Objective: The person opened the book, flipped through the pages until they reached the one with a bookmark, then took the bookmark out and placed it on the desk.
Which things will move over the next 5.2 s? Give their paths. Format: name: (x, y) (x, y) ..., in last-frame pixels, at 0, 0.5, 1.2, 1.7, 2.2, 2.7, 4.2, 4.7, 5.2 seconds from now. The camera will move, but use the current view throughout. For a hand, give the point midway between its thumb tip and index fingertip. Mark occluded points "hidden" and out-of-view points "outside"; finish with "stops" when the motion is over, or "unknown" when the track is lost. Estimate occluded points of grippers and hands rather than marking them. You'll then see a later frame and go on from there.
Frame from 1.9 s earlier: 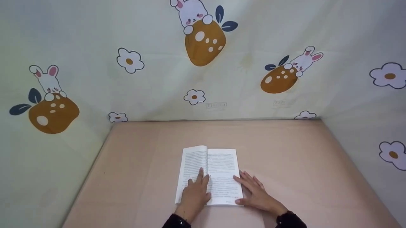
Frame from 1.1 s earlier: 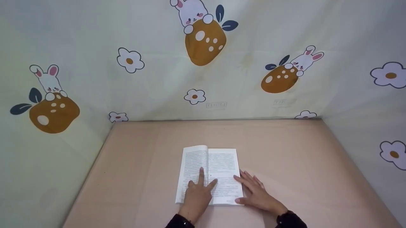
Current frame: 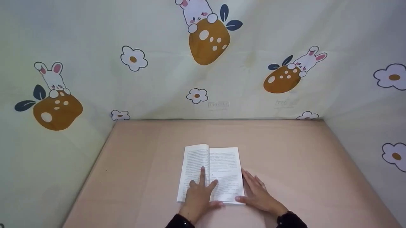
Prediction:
left hand: (218, 194) (212, 192) (198, 186) (189, 191) (182, 193) (186, 186) (210, 192) stops

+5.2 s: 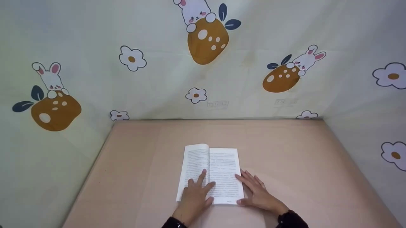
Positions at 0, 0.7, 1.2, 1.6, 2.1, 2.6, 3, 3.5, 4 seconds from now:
left hand: (212, 193) (215, 198) (215, 196) (212, 193) (202, 185) (188, 193) (186, 197) (186, 186) (201, 189)

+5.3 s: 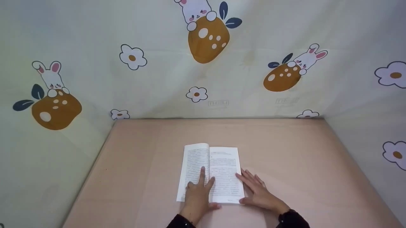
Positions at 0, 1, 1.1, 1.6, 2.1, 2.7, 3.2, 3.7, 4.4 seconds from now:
left hand: (215, 195) (216, 194) (214, 192) (204, 184) (189, 192) (188, 182) (193, 185) (199, 186) (200, 185)
right hand: (236, 189) (236, 185) (235, 187) (234, 187) (234, 187) (234, 187) (233, 187) (231, 190) (223, 181)

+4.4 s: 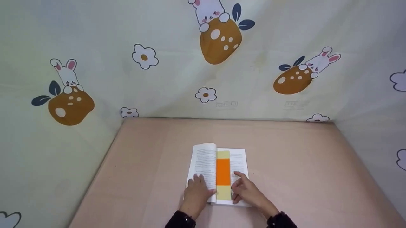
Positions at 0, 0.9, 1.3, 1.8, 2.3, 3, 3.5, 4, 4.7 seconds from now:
yellow and orange bookmark: (223, 174) (223, 173) (224, 174) (228, 176) (247, 178) (272, 178) stops
right hand: (230, 182) (223, 185) (224, 186) (229, 189) (251, 191) (277, 192) stops

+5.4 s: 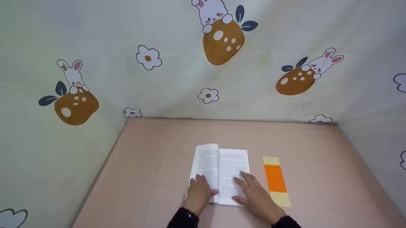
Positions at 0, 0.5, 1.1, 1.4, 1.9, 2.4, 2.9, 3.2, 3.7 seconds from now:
paperback book: (219, 176) (219, 176) (220, 175) (222, 175) (227, 174) (232, 175) stops
left hand: (208, 185) (208, 185) (207, 183) (206, 179) (209, 176) (228, 179) (242, 195) (238, 196) (238, 197)
right hand: (232, 189) (230, 191) (233, 192) (235, 192) (235, 192) (236, 172) (240, 170) (240, 175) (239, 180)

